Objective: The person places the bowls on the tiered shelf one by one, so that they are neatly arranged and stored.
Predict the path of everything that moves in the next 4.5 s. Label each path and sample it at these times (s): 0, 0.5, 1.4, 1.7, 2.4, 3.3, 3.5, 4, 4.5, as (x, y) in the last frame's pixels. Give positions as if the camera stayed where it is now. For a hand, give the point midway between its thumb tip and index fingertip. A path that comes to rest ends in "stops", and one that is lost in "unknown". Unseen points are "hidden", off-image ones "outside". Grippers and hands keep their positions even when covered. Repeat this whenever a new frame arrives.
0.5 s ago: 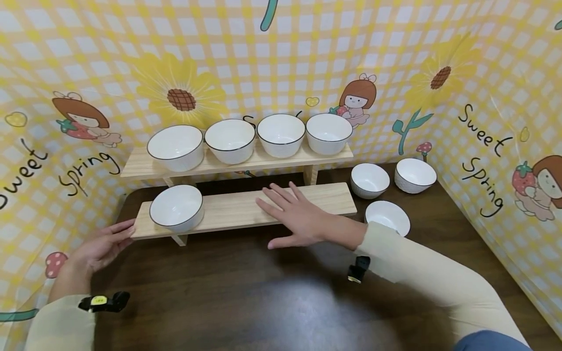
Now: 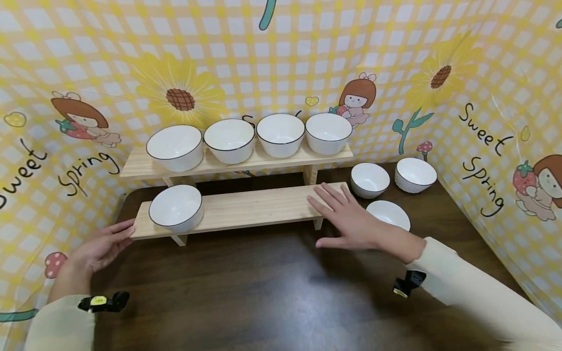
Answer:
right hand: (302, 219) (342, 213) (377, 212) (376, 213) (372, 219) (374, 219) (375, 217) (374, 216) (365, 215)

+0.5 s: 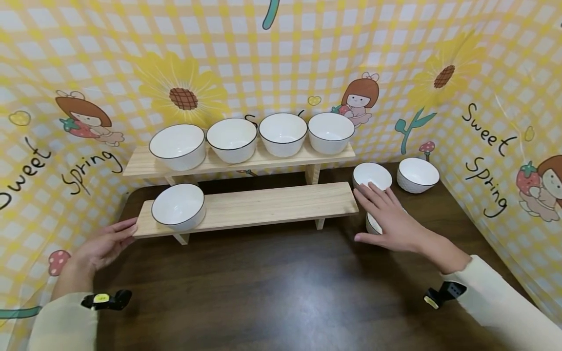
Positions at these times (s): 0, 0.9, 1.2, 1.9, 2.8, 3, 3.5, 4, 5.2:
white bowl with dark rim: (379, 224) (379, 224) (379, 224) (387, 222) (390, 223) (391, 221) (389, 220) (380, 218) (336, 206)
right hand: (344, 213) (380, 212) (378, 213) (374, 219) (376, 219) (378, 217) (376, 216) (367, 214) (324, 203)

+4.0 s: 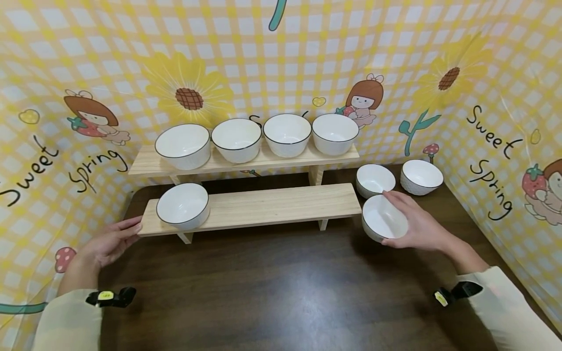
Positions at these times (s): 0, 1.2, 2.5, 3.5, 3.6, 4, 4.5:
white bowl with dark rim: (385, 218) (341, 205) (286, 200) (249, 202) (246, 202) (240, 201) (238, 201)
right hand: (371, 216) (328, 204) (274, 197) (238, 198) (236, 198) (230, 198) (228, 198)

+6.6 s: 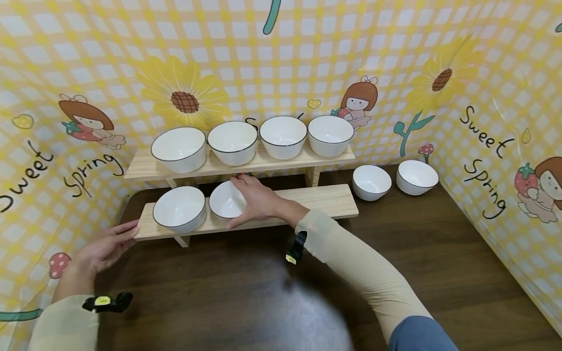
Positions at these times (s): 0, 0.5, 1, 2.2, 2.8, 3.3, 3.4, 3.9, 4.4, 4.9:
right hand: (221, 200) (228, 201) (250, 215) (331, 211) (374, 191) (400, 173) (403, 169) (416, 160) (410, 168) (402, 169)

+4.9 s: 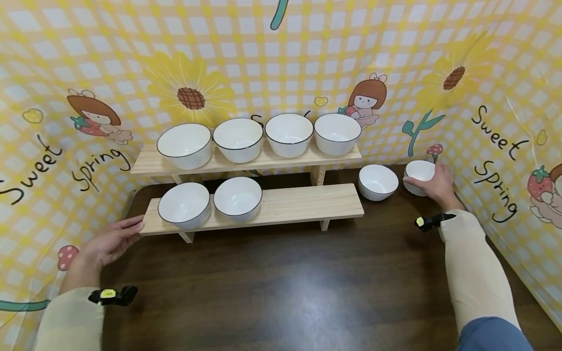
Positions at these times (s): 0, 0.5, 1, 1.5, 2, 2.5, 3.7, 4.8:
white bowl with dark rim: (422, 178) (422, 178) (422, 180) (422, 181) (425, 182) (431, 178) (411, 177) (367, 189)
right hand: (410, 169) (410, 171) (410, 175) (409, 176) (412, 178) (418, 172) (397, 175) (352, 188)

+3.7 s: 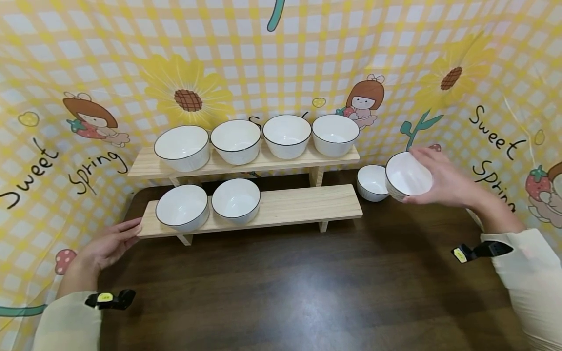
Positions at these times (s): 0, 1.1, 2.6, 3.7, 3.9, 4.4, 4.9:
white bowl with dark rim: (409, 177) (364, 189) (316, 197) (296, 199) (294, 199) (291, 198) (288, 197)
right hand: (395, 175) (350, 189) (303, 195) (283, 197) (282, 196) (280, 195) (278, 193)

